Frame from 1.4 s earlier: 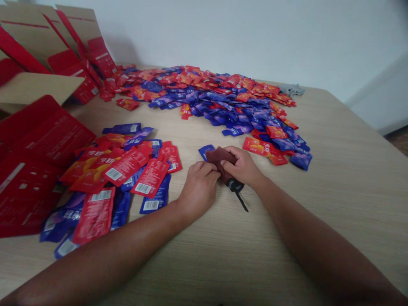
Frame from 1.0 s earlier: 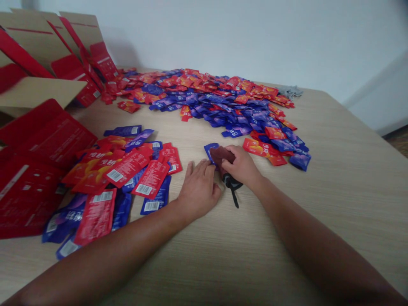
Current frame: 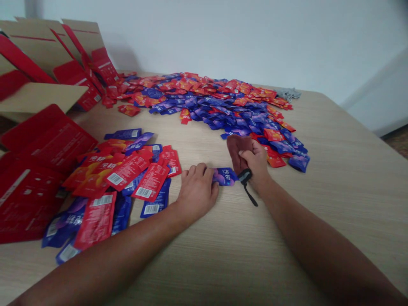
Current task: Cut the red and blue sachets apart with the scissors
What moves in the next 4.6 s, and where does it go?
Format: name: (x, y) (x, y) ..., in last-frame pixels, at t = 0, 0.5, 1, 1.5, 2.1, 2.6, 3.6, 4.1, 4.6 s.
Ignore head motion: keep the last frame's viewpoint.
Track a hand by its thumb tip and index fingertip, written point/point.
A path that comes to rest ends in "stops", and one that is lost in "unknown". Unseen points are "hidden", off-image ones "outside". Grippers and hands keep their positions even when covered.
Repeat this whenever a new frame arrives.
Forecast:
brown cloth with black loop: (238, 157) (227, 167) (222, 170) (225, 166) (224, 167) (223, 167) (229, 164) stops
blue sachet: (222, 177) (217, 177) (215, 175) (216, 173) (215, 171) (213, 173) (215, 171) (216, 172) (146, 175)
left hand: (216, 183)/(215, 175) (214, 186)/(215, 178) (217, 182)/(214, 174) (215, 178)/(215, 172) (215, 178)/(216, 170) (214, 178)/(215, 172) (214, 179)/(215, 172) (208, 178)/(216, 174) unknown
right hand: (239, 153)/(239, 147) (226, 164)/(224, 160) (224, 165)/(220, 161) (221, 166)/(222, 153) (225, 166)/(222, 153) (224, 166)/(218, 156) (230, 162)/(226, 157) stops

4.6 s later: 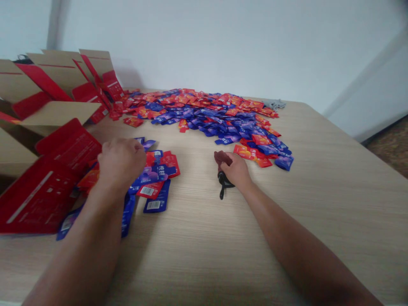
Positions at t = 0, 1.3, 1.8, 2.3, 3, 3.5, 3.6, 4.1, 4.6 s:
brown cloth with black loop: (222, 164) (223, 180) (224, 180) (221, 166) (216, 174) (219, 167) (218, 167) (215, 171) (214, 171)
red sachet: (245, 152) (251, 154) (253, 150) (217, 138) (213, 162) (210, 179) (210, 178) (207, 179) (207, 180)
right hand: (224, 163)/(220, 161) (222, 163)/(223, 158) (222, 165)/(220, 160) (222, 164)/(218, 159) (218, 171)/(211, 163) (218, 167)/(215, 161) (219, 167)/(216, 161) (217, 169)/(212, 164) (217, 171)/(210, 155)

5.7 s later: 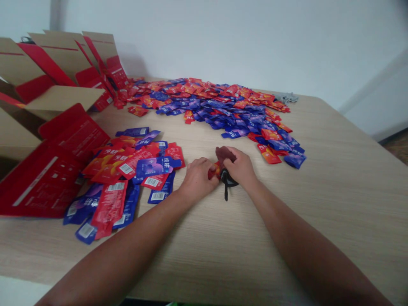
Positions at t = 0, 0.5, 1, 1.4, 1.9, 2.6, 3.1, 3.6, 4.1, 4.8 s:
red sachet: (215, 172) (212, 174) (217, 169) (216, 167) (210, 165) (220, 179) (218, 174) (216, 177) stops
left hand: (213, 177)/(214, 175) (213, 176)/(213, 176) (216, 176)/(215, 170) (215, 175)/(218, 162) (205, 165)/(203, 148) (223, 185)/(223, 171) (221, 181)/(221, 179) (218, 181)/(217, 181) stops
right hand: (227, 160)/(221, 149) (222, 166)/(213, 156) (233, 157)/(229, 148) (233, 157)/(228, 148) (233, 157)/(229, 149) (232, 158)/(228, 149) (231, 157)/(228, 145) (225, 161)/(220, 150) stops

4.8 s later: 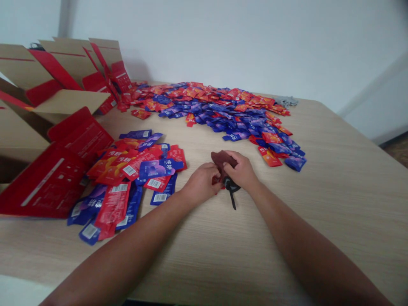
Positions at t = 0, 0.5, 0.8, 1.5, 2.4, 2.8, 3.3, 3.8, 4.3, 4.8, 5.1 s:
brown cloth with black loop: (224, 166) (226, 162) (225, 164) (224, 166) (227, 162) (228, 161) (233, 158) (244, 153) (228, 164) stops
red sachet: (217, 180) (218, 177) (218, 179) (218, 180) (219, 176) (220, 173) (221, 174) (219, 166) (219, 172) stops
left hand: (220, 184)/(219, 184) (221, 184)/(219, 184) (221, 183)/(218, 184) (220, 183)/(218, 184) (221, 183)/(219, 183) (222, 184)/(220, 183) (222, 187)/(225, 176) (211, 173)/(219, 162) (220, 180)/(219, 181) stops
right hand: (226, 164)/(221, 153) (229, 161)/(225, 150) (227, 162)/(222, 152) (226, 164)/(220, 154) (229, 161)/(224, 152) (231, 160)/(227, 152) (237, 156)/(235, 149) (246, 151)/(247, 145) (230, 160)/(228, 150) (227, 162)/(223, 152) (228, 161)/(224, 151)

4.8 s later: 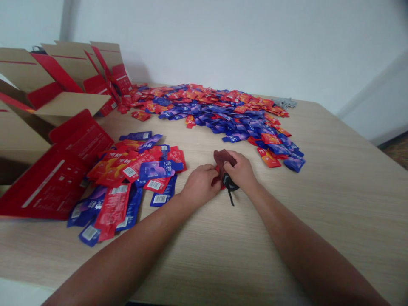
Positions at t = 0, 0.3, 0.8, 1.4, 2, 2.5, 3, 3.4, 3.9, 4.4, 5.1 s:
right hand: (226, 163)/(222, 153) (228, 162)/(224, 152) (225, 164)/(220, 155) (225, 166)/(219, 157) (224, 167)/(218, 159) (225, 165)/(219, 157) (225, 166)/(219, 156) (225, 167)/(218, 157) (226, 164)/(221, 156) (226, 167)/(221, 162) (227, 162)/(225, 155)

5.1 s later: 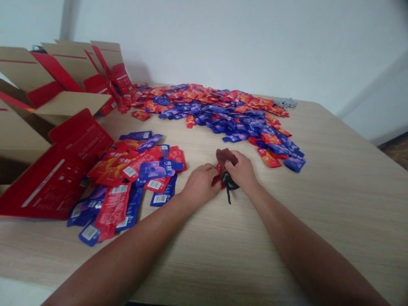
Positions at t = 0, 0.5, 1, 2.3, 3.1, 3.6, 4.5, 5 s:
red sachet: (218, 176) (217, 179) (219, 174) (220, 180) (223, 189) (218, 176) stops
left hand: (219, 181)/(218, 182) (218, 181)/(218, 182) (219, 181)/(219, 182) (216, 182)/(218, 184) (217, 190)/(225, 179) (216, 178)/(215, 178) stops

